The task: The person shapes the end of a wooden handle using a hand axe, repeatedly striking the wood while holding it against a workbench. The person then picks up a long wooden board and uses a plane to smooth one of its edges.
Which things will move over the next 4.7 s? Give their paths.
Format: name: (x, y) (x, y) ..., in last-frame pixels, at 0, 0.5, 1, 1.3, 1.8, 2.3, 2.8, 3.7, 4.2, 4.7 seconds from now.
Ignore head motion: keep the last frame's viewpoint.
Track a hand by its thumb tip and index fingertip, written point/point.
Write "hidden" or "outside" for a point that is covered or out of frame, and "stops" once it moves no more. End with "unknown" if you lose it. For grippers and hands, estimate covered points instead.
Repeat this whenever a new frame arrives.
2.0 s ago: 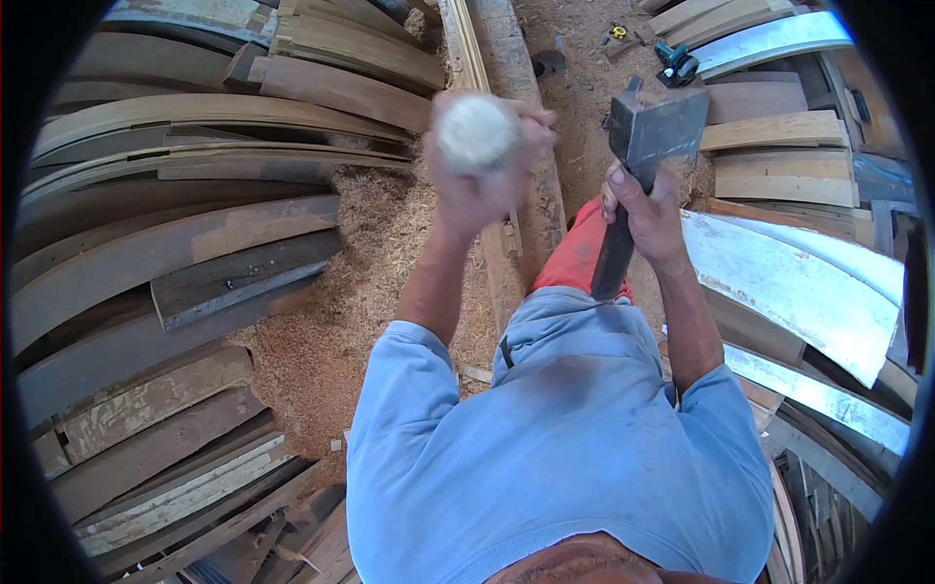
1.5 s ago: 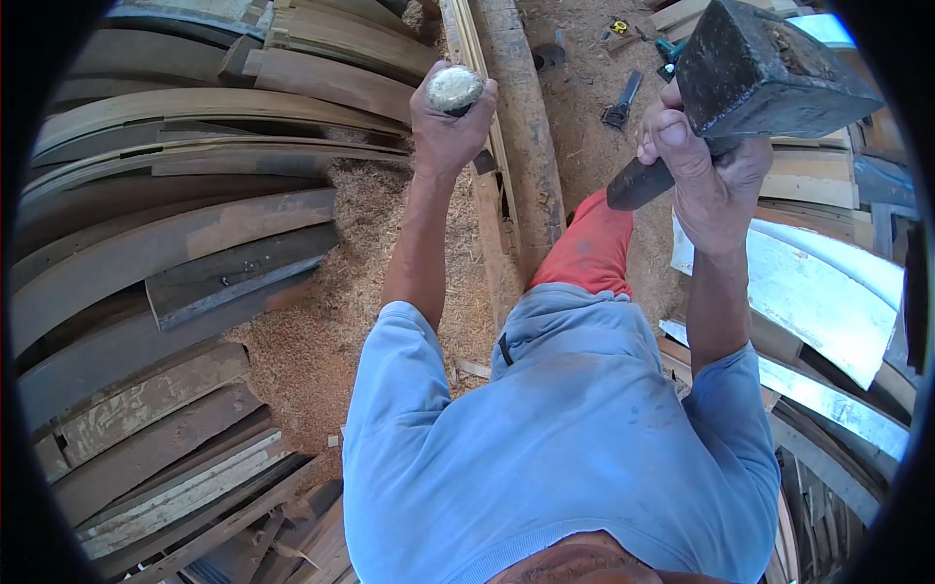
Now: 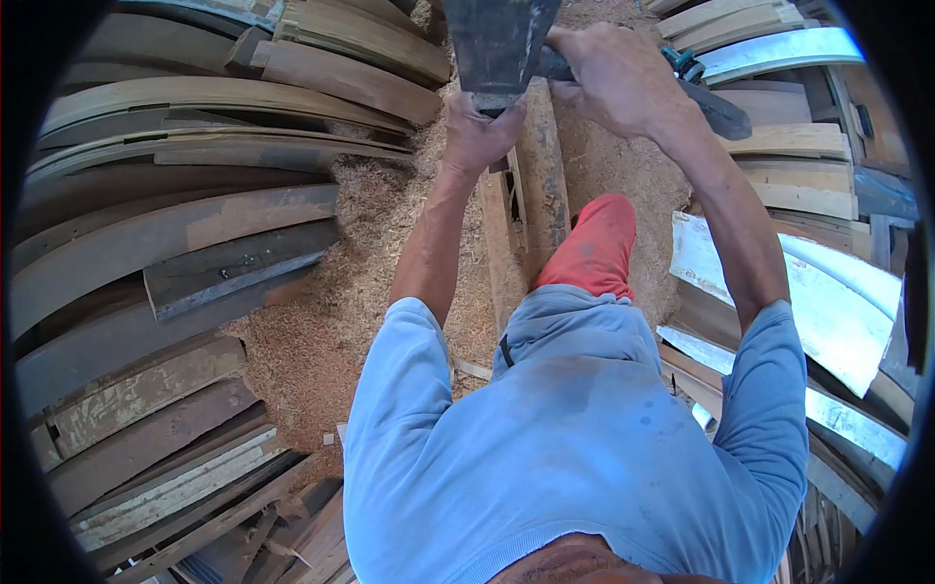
hand axe with dark handle: (541, 58) (549, 32) (555, 14) (553, 36) (559, 10) (558, 53) (611, 109) (667, 195) (680, 201) (682, 214)
chisel with mushroomed handle: (492, 102) (500, 83) (499, 82) (499, 83) (506, 80) (503, 88) (503, 99) (660, 227) (671, 230) (673, 239)
long grooved wooden board: (514, 168) (514, 168) (514, 168) (514, 168) (514, 168) (514, 168) (514, 168) (527, 82) (538, 79) (560, 89)
left hand: (524, 92)/(513, 88) (524, 85)/(514, 84) (523, 83)/(514, 82) (523, 84)/(514, 84) (530, 83)/(519, 80) (531, 82)/(524, 81) (553, 84)/(537, 72) (570, 218)/(533, 166) (550, 197)/(506, 159) (518, 174)/(489, 141)
right hand: (559, 72)/(555, 33) (561, 59)/(570, 23) (556, 39)/(564, 1) (563, 55)/(561, 18) (568, 27)/outside (573, 76)/(567, 42) (584, 118)/(582, 116) (661, 187)/(652, 194) (676, 194)/(666, 198) (680, 203)/(668, 207)

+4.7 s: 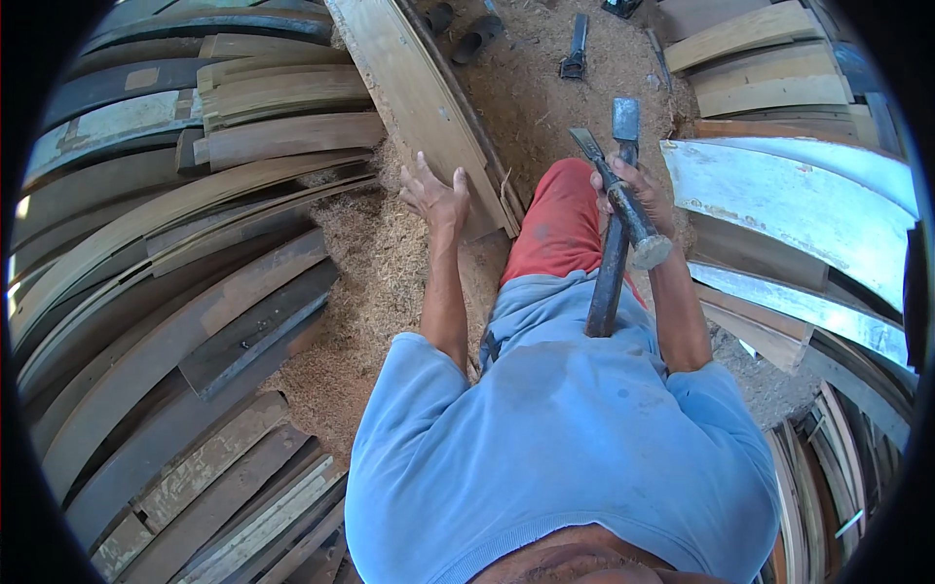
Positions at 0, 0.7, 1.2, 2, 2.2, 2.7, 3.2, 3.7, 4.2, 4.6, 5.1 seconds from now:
hand axe with dark handle: (625, 169) (631, 182) (604, 165) (788, 296) (739, 261) (654, 226) (677, 166) (711, 174) (692, 161) (693, 153) (658, 150)
chisel with mushroomed handle: (622, 201) (624, 223) (605, 257) (507, 172) (510, 184) (481, 150) (662, 214) (705, 208) (695, 197) (696, 193) (664, 204)
long grooved wooden board: (419, 105) (434, 125) (434, 125) (434, 125) (434, 125) (434, 125) (434, 125) (441, 70) (446, 87) (429, 92) (409, 82)
left hand: (460, 174)/(420, 155) (487, 202)/(440, 168) (615, 248)/(622, 226) (539, 161)/(530, 160) (545, 175)/(535, 170) (512, 131)/(504, 130) (652, 233)/(676, 210) (516, 227)/(505, 214) (547, 249)/(530, 235) (506, 239)/(467, 214) (672, 204)/(680, 182)
right hand: (618, 159)/(608, 166) (620, 178)/(609, 192) (594, 191)/(579, 182) (750, 282)/(752, 250) (679, 248)/(682, 226) (615, 229)/(618, 211) (670, 170)/(646, 144) (700, 170)/(685, 162) (684, 164)/(671, 162) (682, 154)/(673, 156) (649, 150)/(639, 155)

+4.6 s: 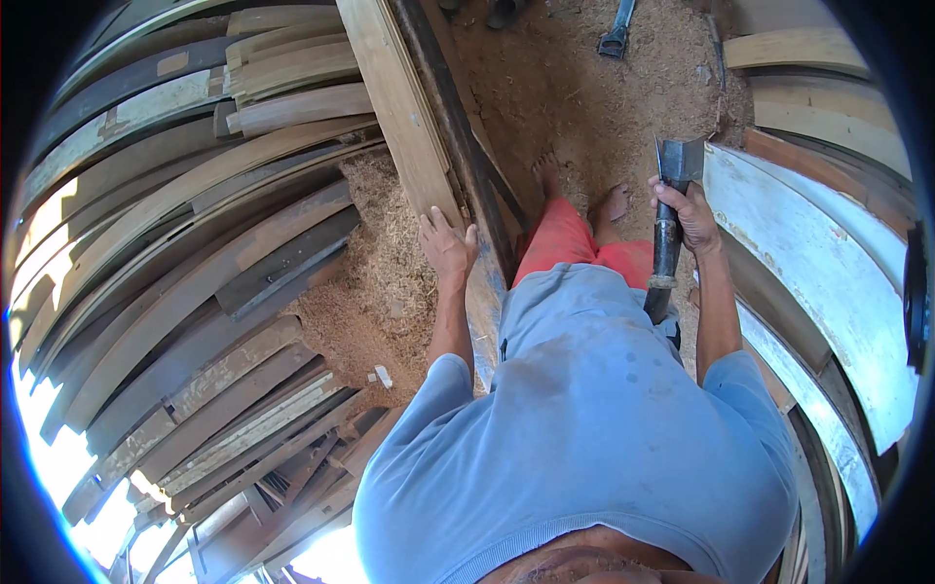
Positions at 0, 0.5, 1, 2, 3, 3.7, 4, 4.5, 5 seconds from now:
hand axe with dark handle: (676, 184) (602, 186) (625, 378) (446, 281) (472, 310) (481, 270) (578, 253) (737, 243) (684, 143)
chisel with mushroomed handle: (666, 231) (573, 254) (442, 191) (429, 197) (429, 191) (424, 201) (518, 273) (711, 285) (684, 202)
long grooved wooden board: (400, 99) (384, 79) (384, 79) (384, 79) (384, 79) (384, 79) (384, 79) (384, 79) (369, 50)
left hand: (475, 229)/(439, 205) (590, 252)/(594, 237) (472, 186)/(457, 183) (454, 191)/(444, 184) (454, 184)/(448, 181) (449, 191)/(441, 187) (548, 262)/(535, 256) (619, 251)/(646, 224) (476, 127)/(440, 98)
right hand: (659, 185)/(654, 181) (585, 188)/(582, 187) (588, 369)/(611, 303) (430, 294)/(436, 278) (441, 310)/(447, 290) (456, 278)/(463, 257) (560, 251)/(557, 225) (723, 244)/(721, 211) (661, 155)/(668, 144)

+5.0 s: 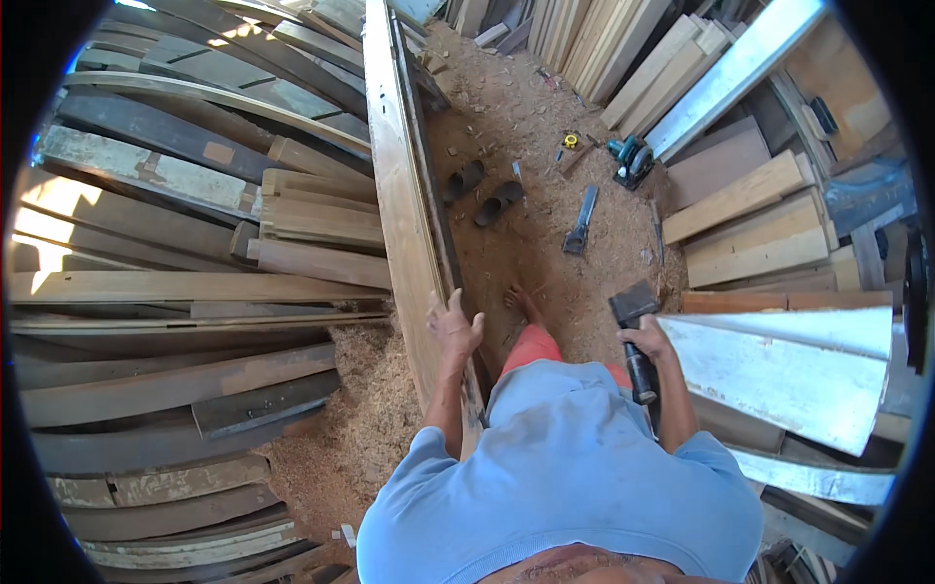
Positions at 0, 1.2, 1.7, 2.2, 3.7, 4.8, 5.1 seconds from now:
hand axe with dark handle: (637, 321) (487, 105) (465, 124) (421, 135) (354, 172) (386, 183) (407, 211)
chisel with mushroomed handle: (638, 365) (513, 133) (488, 150) (463, 160) (392, 154) (402, 154) (418, 173)
long grooved wooden board: (408, 234) (415, 178) (426, 162) (418, 180) (391, 189) (445, 233) (472, 257)
left hand: (480, 318)/(455, 290) (486, 339)/(472, 316) (517, 317)/(514, 307) (495, 325)/(496, 315) (421, 276)/(452, 265) (477, 296)/(481, 305) (523, 354)/(523, 354)
right hand: (621, 334)/(625, 325) (484, 112)/(479, 116) (461, 130)/(457, 137) (418, 148)/(425, 149) (366, 182)/(360, 180) (396, 176)/(391, 180) (418, 203)/(413, 207)

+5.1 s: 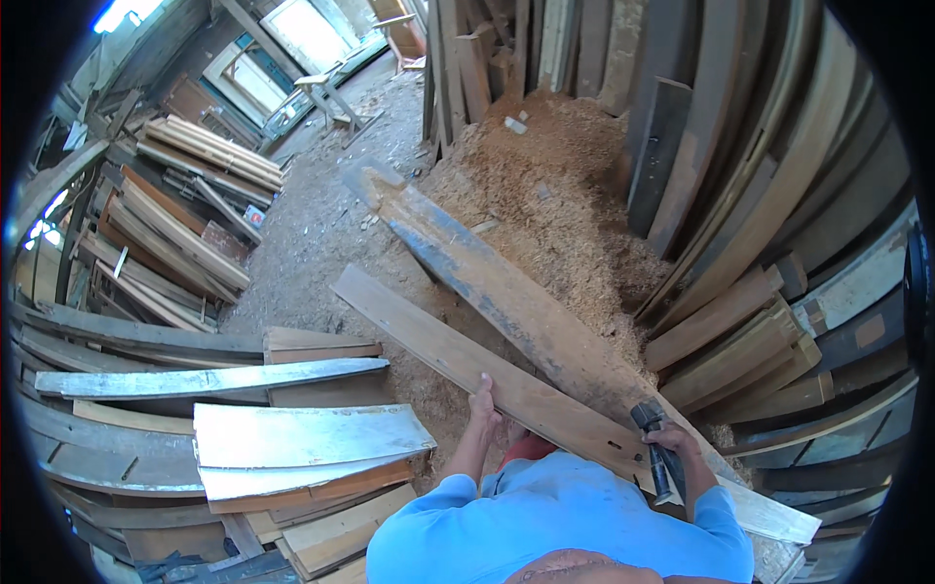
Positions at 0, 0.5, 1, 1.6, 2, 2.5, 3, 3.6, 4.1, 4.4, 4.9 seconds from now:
hand axe with dark handle: (652, 428) (562, 406) (513, 379) (525, 376) (498, 361) (393, 284) (351, 269) (465, 272) (674, 416) (730, 508) (692, 515)
chisel with mushroomed handle: (659, 467) (565, 447) (515, 422) (527, 421) (502, 409) (417, 360) (364, 328) (423, 361) (575, 435) (653, 501) (667, 495)
long grooved wooden board: (570, 425) (502, 407) (460, 373) (453, 351) (406, 332) (279, 303) (247, 288) (483, 187) (679, 331) (703, 430) (675, 460)
left hand: (487, 375)/(491, 373) (403, 339)/(409, 343) (368, 297)/(378, 300) (365, 294)/(367, 285) (285, 295)/(304, 254) (119, 245)/(121, 211) (117, 209)/(116, 189) (276, 231)/(250, 115) (540, 354)/(560, 329) (592, 414)/(602, 396) (568, 423)/(566, 398)
right hand: (642, 442)/(652, 434) (547, 418)/(561, 416) (495, 390)/(509, 391) (511, 385)/(522, 391) (483, 370)/(495, 373) (374, 299)/(390, 300) (333, 279)/(343, 274) (438, 282)/(449, 271) (647, 400)/(669, 373) (734, 494)/(746, 468) (704, 504)/(703, 493)

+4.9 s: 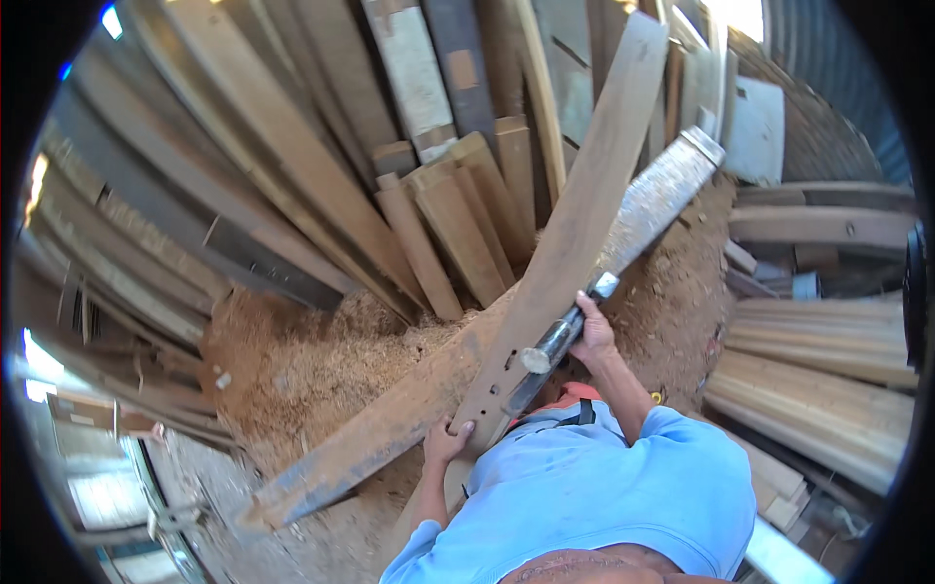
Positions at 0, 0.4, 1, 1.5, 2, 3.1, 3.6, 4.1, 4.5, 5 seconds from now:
hand axe with dark handle: (587, 307) (570, 353) (552, 350) (588, 360) (662, 366) (729, 289) (727, 289) (726, 306) (730, 300) (721, 284)
chisel with mushroomed handle: (557, 339) (536, 368) (518, 364) (562, 360) (647, 361) (714, 289) (714, 283) (716, 299) (719, 296) (709, 281)
long grooved wooden board: (538, 314) (525, 338) (500, 341) (517, 320) (556, 275) (603, 248) (625, 226) (630, 212) (630, 196) (628, 191)
left hand: (472, 428)/(452, 423) (441, 430)/(420, 428) (420, 410)/(403, 381) (459, 384)/(445, 341) (548, 325)/(543, 271) (552, 305)/(560, 262) (670, 204)/(668, 173) (668, 202)/(670, 164) (666, 178)/(662, 161) (663, 173)/(658, 165)
right hand: (576, 295)/(566, 294) (563, 339)/(555, 338) (540, 336)/(541, 339) (584, 346)/(587, 348) (670, 350)/(669, 352) (734, 277)/(732, 280) (733, 278)/(731, 280) (731, 297)/(728, 298) (732, 292)/(730, 293) (722, 274)/(720, 277)

